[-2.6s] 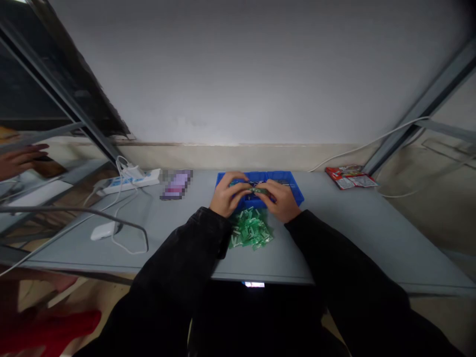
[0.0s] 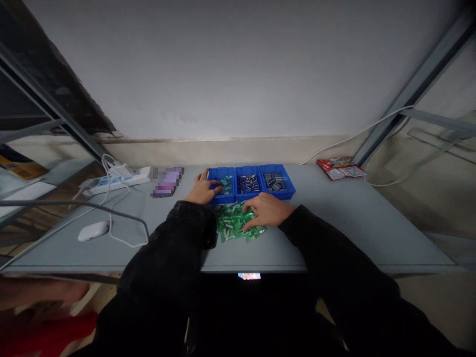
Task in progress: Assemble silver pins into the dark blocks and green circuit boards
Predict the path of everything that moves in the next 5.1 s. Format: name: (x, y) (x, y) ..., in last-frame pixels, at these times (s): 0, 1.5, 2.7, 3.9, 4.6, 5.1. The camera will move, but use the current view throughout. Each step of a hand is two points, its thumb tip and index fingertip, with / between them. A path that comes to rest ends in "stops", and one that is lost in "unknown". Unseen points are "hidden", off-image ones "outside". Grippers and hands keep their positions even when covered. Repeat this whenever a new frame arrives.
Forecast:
small green bag of metal parts: (247, 213) (246, 188) (246, 184) (243, 182) (219, 171) (224, 183)
left hand: (221, 187)/(221, 185) (244, 189)/(237, 193) (245, 192)/(243, 186) (236, 185)/(243, 180) (217, 169)/(213, 161) (219, 175)/(220, 169)
right hand: (243, 231)/(245, 217) (247, 192)/(259, 197) (249, 189)/(254, 194) (252, 185)/(249, 177) (248, 186)/(248, 188) (241, 206)/(243, 206)

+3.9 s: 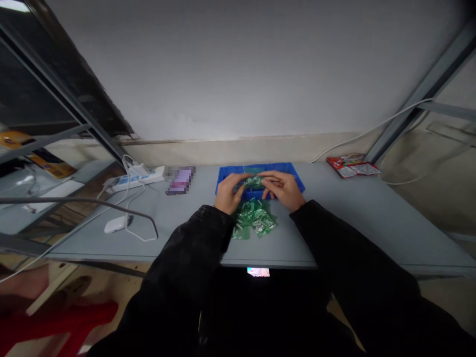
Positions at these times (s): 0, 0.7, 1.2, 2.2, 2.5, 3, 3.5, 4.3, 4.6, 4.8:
small green bag of metal parts: (253, 178) (229, 168) (234, 180) (234, 180) hidden hidden hidden hidden hidden hidden
small green bag of metal parts: hidden hidden hidden (258, 195) (257, 181) (255, 181) (257, 181) (258, 181) (256, 182) (259, 183)
left hand: (246, 182)/(252, 177) (227, 167)/(223, 159) (229, 173)/(230, 167) (249, 211)/(250, 186) (246, 189)/(257, 181) (245, 182)/(249, 179) (252, 183)/(253, 185) (256, 191)/(254, 175) (256, 190)/(253, 173) (255, 190)/(258, 178)
right hand: (262, 181)/(258, 174) (258, 183)/(258, 185) (251, 202)/(253, 202) (267, 186)/(270, 186) (262, 172)/(266, 174) (261, 186)/(257, 181) (260, 182)/(261, 184) (257, 188)/(261, 186) (257, 188)/(264, 189) (258, 186)/(266, 190)

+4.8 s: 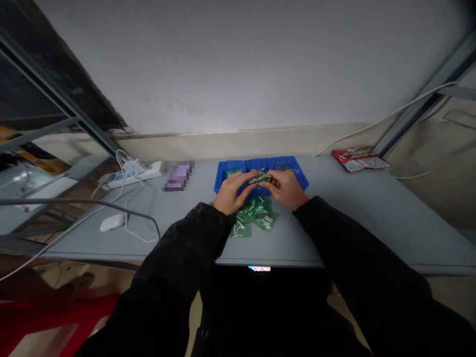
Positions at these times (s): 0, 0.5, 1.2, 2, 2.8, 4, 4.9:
small green bag of metal parts: (260, 179) (257, 183) (253, 179) (233, 177) (233, 179) hidden hidden
small green bag of metal parts: hidden hidden hidden hidden hidden (252, 185) (252, 175)
left hand: (255, 187)/(259, 174) (250, 181)/(253, 178) (245, 178)/(243, 172) (228, 172)/(227, 176) (227, 172)/(226, 171) (242, 184)/(250, 181) (241, 177)/(248, 173)
right hand: (259, 183)/(268, 187) (262, 184)/(258, 178) (260, 181)/(260, 180) (247, 213)/(251, 205) (257, 214)/(239, 211) (258, 184)/(258, 172) (260, 175)/(258, 171)

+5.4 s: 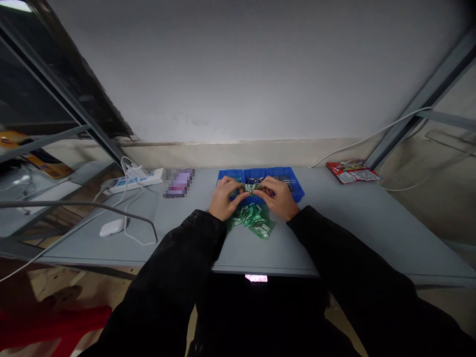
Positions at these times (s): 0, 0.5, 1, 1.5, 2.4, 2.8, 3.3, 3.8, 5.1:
small green bag of metal parts: (251, 188) (252, 186) (251, 187) (226, 170) (230, 183) (231, 187) hidden hidden hidden
small green bag of metal parts: hidden hidden hidden hidden hidden (248, 213) (258, 190) (258, 188) (254, 185)
left hand: (249, 193)/(245, 191) (244, 189)/(248, 185) (243, 188)/(243, 188) (220, 171)/(220, 171) (225, 174)/(223, 172) (226, 176)/(229, 179) (241, 179)/(245, 168) (252, 190)/(250, 191) (252, 191)/(245, 180)
right hand: (254, 191)/(257, 195) (259, 187)/(261, 186) (256, 188)/(260, 194) (251, 201)/(256, 207) (255, 228)/(249, 214) (256, 220)/(255, 222) (263, 182)/(264, 186) (259, 190)/(259, 183) (261, 192)/(260, 175)

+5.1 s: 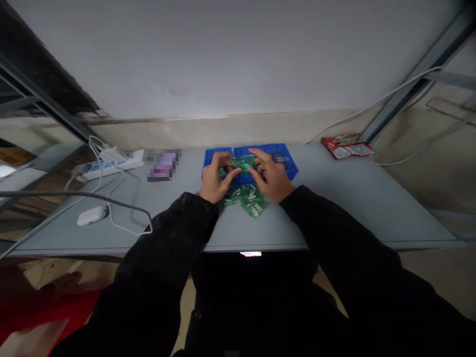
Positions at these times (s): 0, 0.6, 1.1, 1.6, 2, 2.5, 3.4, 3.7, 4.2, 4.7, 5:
left hand: (242, 170)/(233, 158) (233, 168)/(238, 161) (243, 169)/(239, 170) (233, 164)/(237, 161) (239, 168)/(238, 165) (232, 165)/(237, 162) (236, 166)/(233, 167) (234, 165)/(239, 165) (237, 166)/(238, 166) (235, 165)/(234, 167) (232, 164)/(238, 164)
right hand: (251, 170)/(250, 152) (261, 169)/(244, 162) (249, 169)/(251, 171) (260, 166)/(248, 159) (252, 165)/(252, 168) (260, 165)/(248, 160) (251, 166)/(253, 160) (254, 165)/(253, 165) (252, 165)/(248, 166) (252, 166)/(250, 168) (251, 165)/(257, 164)

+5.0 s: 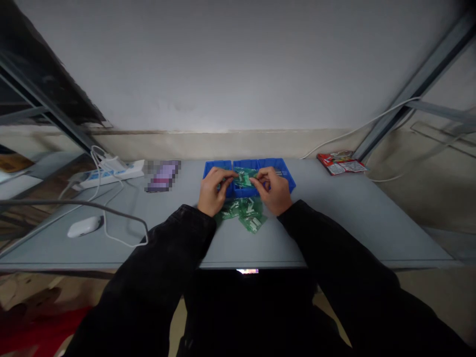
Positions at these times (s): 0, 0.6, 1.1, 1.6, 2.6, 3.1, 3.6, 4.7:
small green bag of metal parts: (245, 178) (243, 178) (244, 177) (243, 177) (220, 177) hidden hidden hidden
small green bag of metal parts: hidden hidden hidden hidden hidden (245, 209) (237, 175) (235, 189)
left hand: (233, 178)/(238, 178) (236, 179)/(236, 179) (233, 178)/(234, 180) (233, 179)/(236, 178) (211, 182)/(216, 181) (226, 179)/(232, 179) (229, 180)/(227, 163) (239, 182)/(237, 185)
right hand: (251, 179)/(256, 178) (252, 181)/(248, 178) (251, 180)/(252, 184) (257, 179)/(247, 175) (242, 206)/(250, 203) (252, 208)/(253, 209) (244, 170)/(242, 164) (240, 192)/(238, 194)

